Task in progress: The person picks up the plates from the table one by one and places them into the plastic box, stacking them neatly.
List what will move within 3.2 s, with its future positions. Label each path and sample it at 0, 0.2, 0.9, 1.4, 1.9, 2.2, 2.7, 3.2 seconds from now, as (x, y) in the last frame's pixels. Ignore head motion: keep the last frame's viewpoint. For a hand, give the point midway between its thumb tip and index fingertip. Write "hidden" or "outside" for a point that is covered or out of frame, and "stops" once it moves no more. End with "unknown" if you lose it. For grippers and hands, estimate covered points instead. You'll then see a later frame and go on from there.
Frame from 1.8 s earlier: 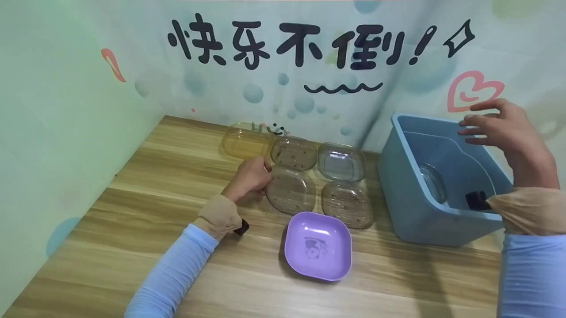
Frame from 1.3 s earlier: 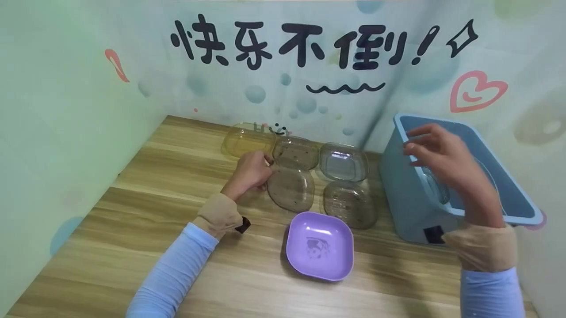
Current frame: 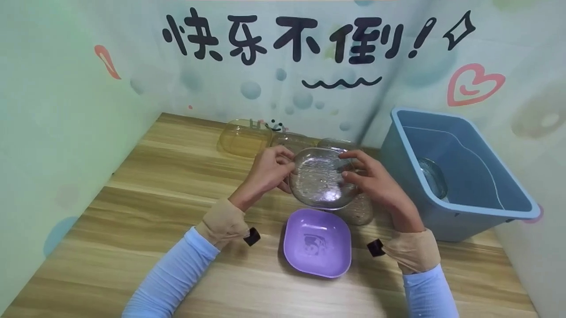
smoky brown transparent plate: (323, 178) (324, 178) (331, 179) (346, 171) (359, 162) (361, 155) (387, 144) (440, 122)
left hand: (294, 157) (296, 156) (302, 156) (297, 152) (299, 185) (301, 198) (301, 208) (301, 209)
right hand: (340, 160) (343, 163) (350, 164) (365, 159) (379, 152) (380, 148) (405, 137) (455, 118)

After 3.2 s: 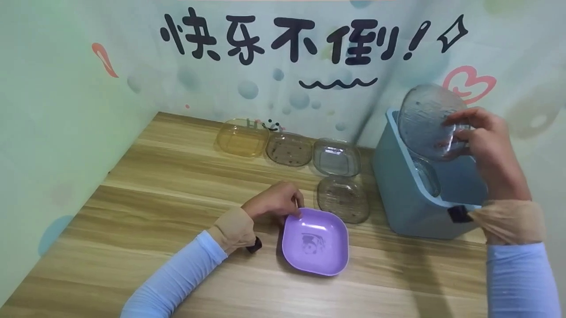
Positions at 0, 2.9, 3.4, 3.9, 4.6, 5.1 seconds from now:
smoky brown transparent plate: (434, 123) (428, 177) stops
left hand: (299, 208) (298, 208) (294, 210) (295, 208) (301, 207) (309, 197)
right hand: (449, 119) (423, 160) (422, 165) (423, 151) (441, 114) (395, 156)

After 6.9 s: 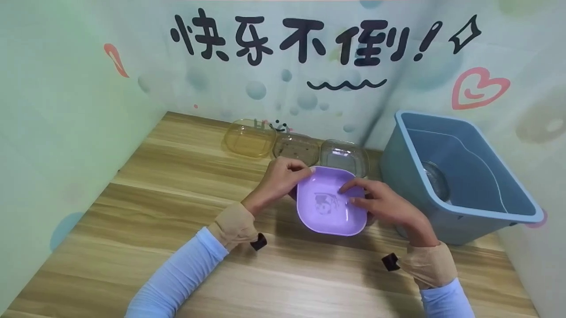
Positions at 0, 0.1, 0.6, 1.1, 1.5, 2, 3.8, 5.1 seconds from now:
purple panda plate: (332, 201) (332, 202) (335, 199) (341, 196) (349, 190) (382, 174) (443, 166) (437, 179)
yellow transparent plate: (249, 140) (249, 140) (249, 140) (249, 140) (249, 140) (251, 138) (247, 144) (266, 131)
left hand: (312, 168) (312, 168) (311, 163) (271, 139) (246, 131) (238, 133) (225, 140) (242, 125)
right hand: (343, 191) (344, 190) (349, 187) (355, 182) (365, 177) (396, 163) (449, 153) (452, 146)

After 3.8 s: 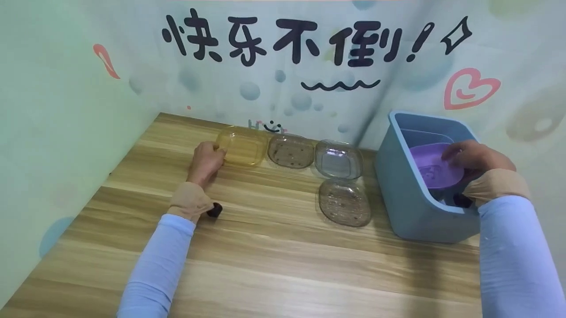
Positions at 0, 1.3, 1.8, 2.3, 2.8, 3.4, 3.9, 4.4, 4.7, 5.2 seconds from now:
purple panda plate: (436, 166) (430, 178) stops
yellow transparent plate: (241, 146) (260, 132) (278, 130) (296, 138) (316, 150) (323, 151) (329, 150) (342, 145) (346, 142) (399, 127)
left hand: (219, 141) (236, 126) (254, 125) (271, 132) (290, 144) (300, 147) (306, 149) (275, 139) (270, 146) (274, 152)
right hand: (442, 153) (445, 146) (440, 104) (389, 115) (347, 144) (339, 152) (348, 153) (360, 148) (367, 146) (417, 130)

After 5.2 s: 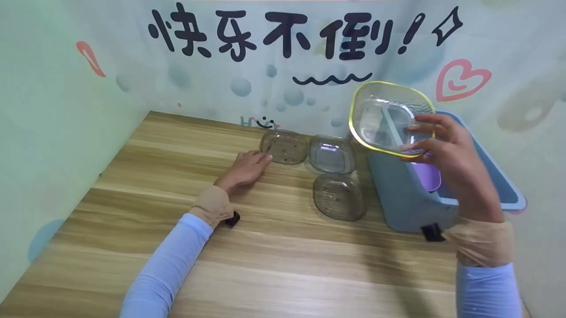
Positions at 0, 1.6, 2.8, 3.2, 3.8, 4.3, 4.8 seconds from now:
yellow transparent plate: (392, 119) (429, 160) hidden (422, 169) stops
smoky brown transparent plate: (284, 148) (274, 159) (279, 157) (287, 152) (307, 154) (313, 153) (316, 154)
left hand: (267, 148) (256, 156) (259, 151) (268, 145) (284, 143) (288, 143) (291, 143)
right hand: (410, 123) (432, 146) unknown

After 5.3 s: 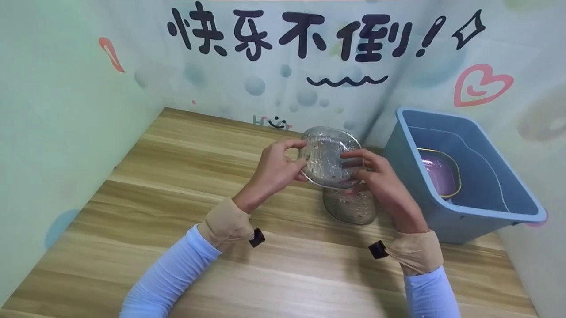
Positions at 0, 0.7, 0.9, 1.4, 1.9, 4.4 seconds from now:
smoky brown transparent plate: (332, 157) (337, 152) (344, 148) (361, 142) (416, 122) (439, 173)
left hand: (305, 145) (310, 138) (305, 132) (309, 147) (316, 158) (319, 184)
right hand: (345, 158) (355, 156) (360, 154) (377, 149) (429, 128) (440, 160)

